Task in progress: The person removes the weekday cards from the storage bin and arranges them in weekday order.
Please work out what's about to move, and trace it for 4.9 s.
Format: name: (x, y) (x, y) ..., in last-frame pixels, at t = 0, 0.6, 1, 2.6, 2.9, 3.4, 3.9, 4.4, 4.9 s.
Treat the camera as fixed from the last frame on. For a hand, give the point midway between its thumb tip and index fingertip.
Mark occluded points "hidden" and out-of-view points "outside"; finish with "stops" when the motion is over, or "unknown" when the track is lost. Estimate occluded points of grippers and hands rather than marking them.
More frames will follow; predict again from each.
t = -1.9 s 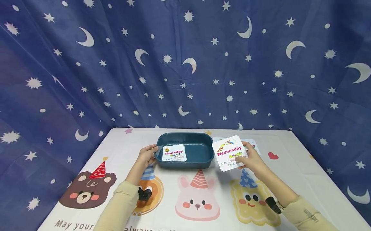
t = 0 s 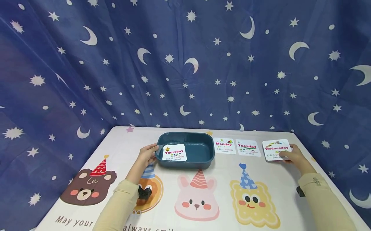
right hand: (284, 150) (282, 150) (282, 152) (280, 151) (269, 147) (239, 143) (209, 146) (194, 147) (187, 152)

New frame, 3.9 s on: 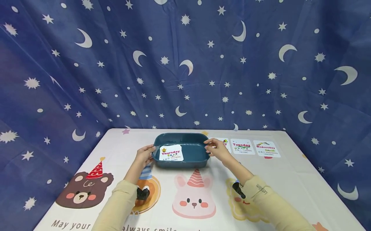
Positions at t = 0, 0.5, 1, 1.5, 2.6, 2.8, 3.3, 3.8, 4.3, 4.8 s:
Thursday card: (171, 153) (171, 153) (171, 153) (171, 153) (168, 153) (168, 151) (169, 150) (170, 149) (170, 147) (172, 146)
right hand: (205, 145) (190, 146) (183, 152) (182, 152) (178, 149) (177, 148) (177, 149) (178, 147) (177, 143) (179, 139)

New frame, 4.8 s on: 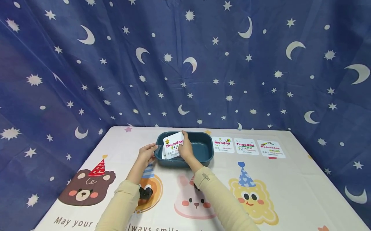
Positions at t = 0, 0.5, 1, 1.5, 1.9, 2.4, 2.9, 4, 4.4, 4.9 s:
Thursday card: (174, 145) (176, 141) (181, 141) (192, 147) (205, 151) (224, 161) (230, 162) (226, 163) stops
right hand: (181, 138) (183, 135) (189, 135) (200, 139) (213, 143) (232, 153) (238, 154) (231, 159) stops

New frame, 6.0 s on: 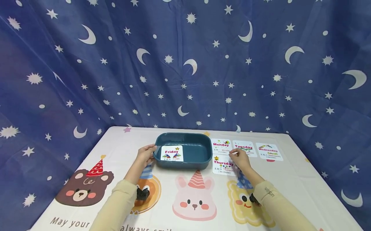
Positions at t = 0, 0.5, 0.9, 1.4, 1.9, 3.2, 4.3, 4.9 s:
right hand: (229, 154) (226, 146) (218, 144) (199, 144) (188, 144) (182, 151) (181, 148) (182, 146)

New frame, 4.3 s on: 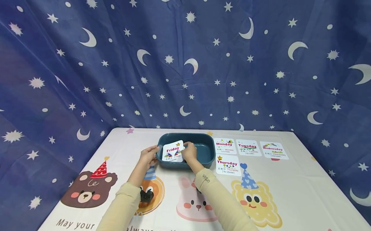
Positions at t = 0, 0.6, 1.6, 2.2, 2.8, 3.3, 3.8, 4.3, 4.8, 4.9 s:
Friday card: (173, 151) (174, 150) (177, 145) (178, 144) (185, 147) (200, 154) (217, 159) (229, 165) (244, 170) (247, 170)
right hand: (183, 148) (184, 147) (187, 140) (188, 138) (196, 140) (210, 147) (226, 152) (238, 157) (253, 163) (256, 163)

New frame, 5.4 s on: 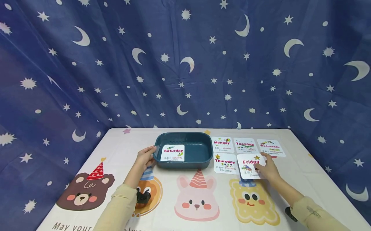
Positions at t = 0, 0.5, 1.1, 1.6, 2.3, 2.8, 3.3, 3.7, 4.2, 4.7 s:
right hand: (259, 159) (258, 159) (255, 160) (255, 161) (252, 151) (236, 146) (219, 142) (206, 142) (194, 145) (190, 147)

